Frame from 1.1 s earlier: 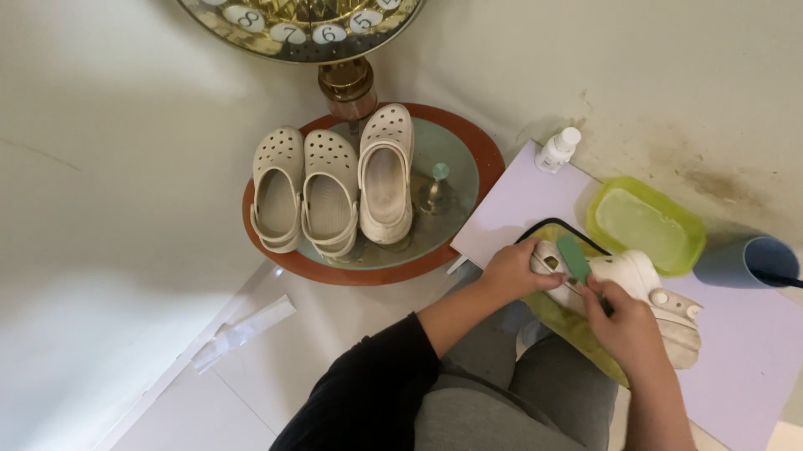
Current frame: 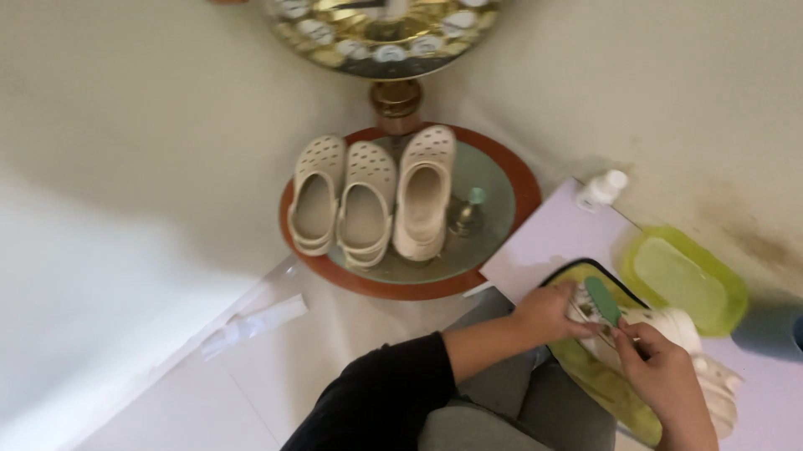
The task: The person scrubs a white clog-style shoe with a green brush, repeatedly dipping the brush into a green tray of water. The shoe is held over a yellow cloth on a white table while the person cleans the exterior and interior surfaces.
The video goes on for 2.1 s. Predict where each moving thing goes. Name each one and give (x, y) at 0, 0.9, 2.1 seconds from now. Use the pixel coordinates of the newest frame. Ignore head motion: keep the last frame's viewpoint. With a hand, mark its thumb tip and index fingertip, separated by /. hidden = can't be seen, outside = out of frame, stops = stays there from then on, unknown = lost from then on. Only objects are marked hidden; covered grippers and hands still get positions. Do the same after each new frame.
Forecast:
green scrub brush: (606, 307) (641, 343) (686, 354)
left hand: (599, 332)/(579, 300) (601, 332)/(583, 298) (607, 329)/(591, 285)
right hand: (618, 335)/(615, 334) (651, 376)/(650, 373) (676, 383)/(682, 380)

